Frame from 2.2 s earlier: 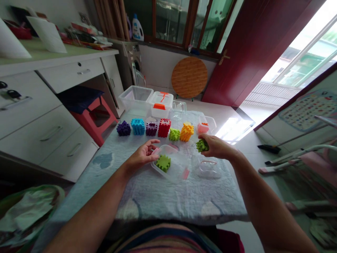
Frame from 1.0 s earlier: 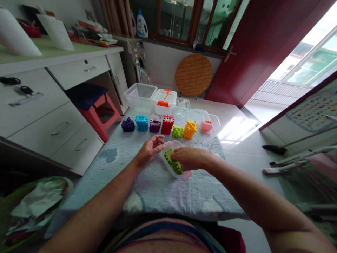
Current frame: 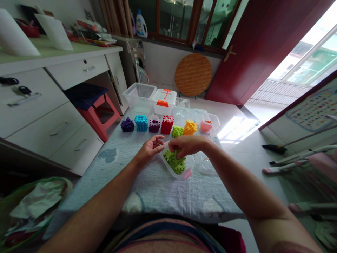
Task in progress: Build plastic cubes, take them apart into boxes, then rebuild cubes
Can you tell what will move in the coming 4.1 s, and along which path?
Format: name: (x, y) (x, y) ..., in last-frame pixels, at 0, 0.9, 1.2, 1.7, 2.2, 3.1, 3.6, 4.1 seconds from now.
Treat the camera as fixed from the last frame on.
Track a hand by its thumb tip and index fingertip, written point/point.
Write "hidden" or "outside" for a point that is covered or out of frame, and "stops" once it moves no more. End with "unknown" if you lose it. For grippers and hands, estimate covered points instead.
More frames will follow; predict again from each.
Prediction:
small clear lid with handle: (205, 166) (205, 166) (205, 166) (205, 166) (205, 166) (205, 166) (207, 167) (194, 158)
left hand: (165, 146)/(164, 138) (164, 146)/(164, 139) (164, 146)/(164, 139) (164, 147)/(164, 139) (164, 147)/(164, 139) (165, 149)/(165, 145) (164, 149)/(163, 145) (165, 158)/(168, 151)
right hand: (180, 157)/(175, 154) (181, 163)/(175, 163) (182, 157)/(175, 156) (177, 149)/(171, 147) (177, 156)/(175, 157) (198, 152)/(196, 149) (211, 159)/(208, 160) (203, 153)/(198, 153)

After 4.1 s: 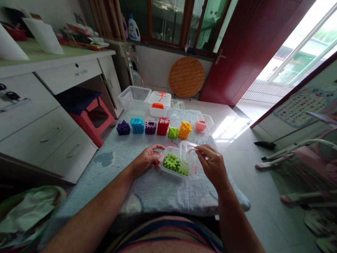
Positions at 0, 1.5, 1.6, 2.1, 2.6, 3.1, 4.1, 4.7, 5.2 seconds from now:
bunch of green plastic tiles: (172, 162) (172, 162) (172, 162) (172, 162) (172, 162) (172, 162) (175, 161) (209, 140) (208, 136)
small clear box with pink latches: (175, 164) (175, 162) (176, 162) (176, 163) (176, 163) (175, 163) (176, 161) (210, 142) (209, 137)
small clear lid with handle: (190, 155) (176, 158) (177, 158) (177, 158) (176, 159) (176, 159) (176, 157) (211, 138) (210, 135)
left hand: (162, 158)/(165, 151) (162, 152)/(161, 153) (161, 151)/(161, 153) (164, 157)/(161, 153) (162, 156)/(161, 143) (161, 156)/(162, 144) (160, 151)/(161, 143) (165, 154)/(162, 142) (165, 155)/(164, 144)
right hand: (198, 151)/(193, 152) (184, 156)/(183, 151) (195, 154)/(194, 149) (190, 162)/(192, 154) (190, 164)/(192, 150) (190, 165)/(192, 147) (189, 155)/(187, 155) (221, 145)/(223, 149) (217, 139)/(219, 146)

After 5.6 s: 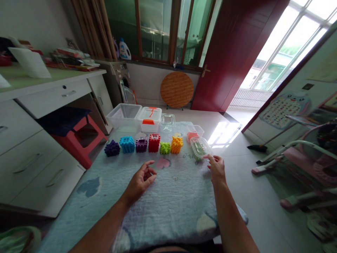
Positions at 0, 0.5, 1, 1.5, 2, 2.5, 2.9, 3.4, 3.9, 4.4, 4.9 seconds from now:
bunch of green plastic tiles: (199, 148) (199, 148) (199, 148) (199, 148) (198, 145) (196, 142) stops
small clear box with pink latches: (201, 150) (198, 150) (198, 150) (198, 150) (198, 145) (195, 139) stops
small clear lid with handle: (201, 147) (199, 148) (199, 148) (199, 148) (199, 142) (195, 136) (195, 137) (196, 138) stops
small clear box of orange tiles: (195, 134) (195, 134) (192, 130) stops
clear plastic clamshell container: (168, 123) (168, 123) (168, 123) (168, 123) (168, 123) (168, 123) (168, 123) (169, 119) (184, 110) (156, 175) (152, 178)
left hand: (155, 176)/(154, 164) (155, 175)/(154, 163) (155, 176)/(155, 165) (154, 176)/(155, 167) (155, 177)/(155, 168) (154, 177)/(156, 169) (154, 177)/(156, 169) (154, 177)/(156, 170) (154, 176)/(156, 170) (114, 161)/(130, 154) (138, 169)/(142, 156)
right hand: (209, 153)/(213, 156) (188, 130)/(201, 124) (187, 129)/(197, 121) (190, 128)/(201, 122) (194, 151)/(204, 140) (194, 137)/(200, 130) (174, 126)/(175, 126) (172, 121)/(173, 122) (193, 121)/(195, 120) (178, 176)/(181, 174) (182, 166)/(181, 164)

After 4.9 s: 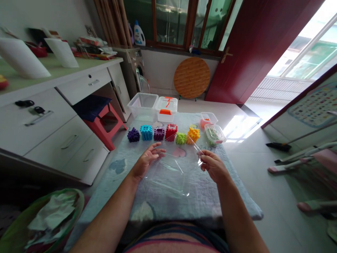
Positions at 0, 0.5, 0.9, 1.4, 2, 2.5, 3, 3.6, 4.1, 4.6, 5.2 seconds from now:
clear plastic clamshell container: (170, 165) (172, 167) (172, 168) (171, 169) (172, 167) (170, 170) (169, 171) (173, 171) stops
stack of yellow plastic tiles: (194, 133) (194, 133) (194, 133) (194, 133) (192, 131) (178, 167) (179, 173) (184, 173) stops
right hand: (201, 157)/(199, 155) (230, 172)/(226, 165) (223, 163)/(222, 157) (194, 141)/(191, 123) (195, 138)/(191, 125) (182, 175)/(174, 165) (180, 180)/(177, 168) (193, 140)/(190, 133) (190, 145)/(190, 137) stops

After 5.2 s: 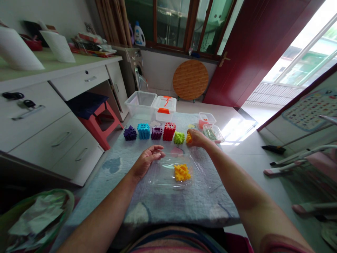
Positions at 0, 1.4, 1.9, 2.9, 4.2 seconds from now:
stack of yellow plastic tiles: (182, 172) (182, 172) hidden hidden (172, 170)
stack of yellow plastic tiles: (189, 138) (189, 134) (159, 173) stops
right hand: (189, 144)/(188, 135) (189, 142)/(186, 128) (163, 177)/(154, 164) (162, 178)/(158, 164) (171, 178)/(170, 169)

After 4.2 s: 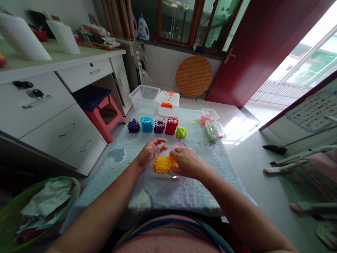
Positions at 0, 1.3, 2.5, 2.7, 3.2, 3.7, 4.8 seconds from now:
stack of yellow plastic tiles: (174, 162) (181, 163) stops
right hand: (173, 169)/(173, 160) (209, 169)/(217, 151) (190, 166)/(193, 146) (192, 158)/(194, 153) (191, 162)/(194, 154) (192, 162)/(196, 162) (195, 162)/(200, 166)

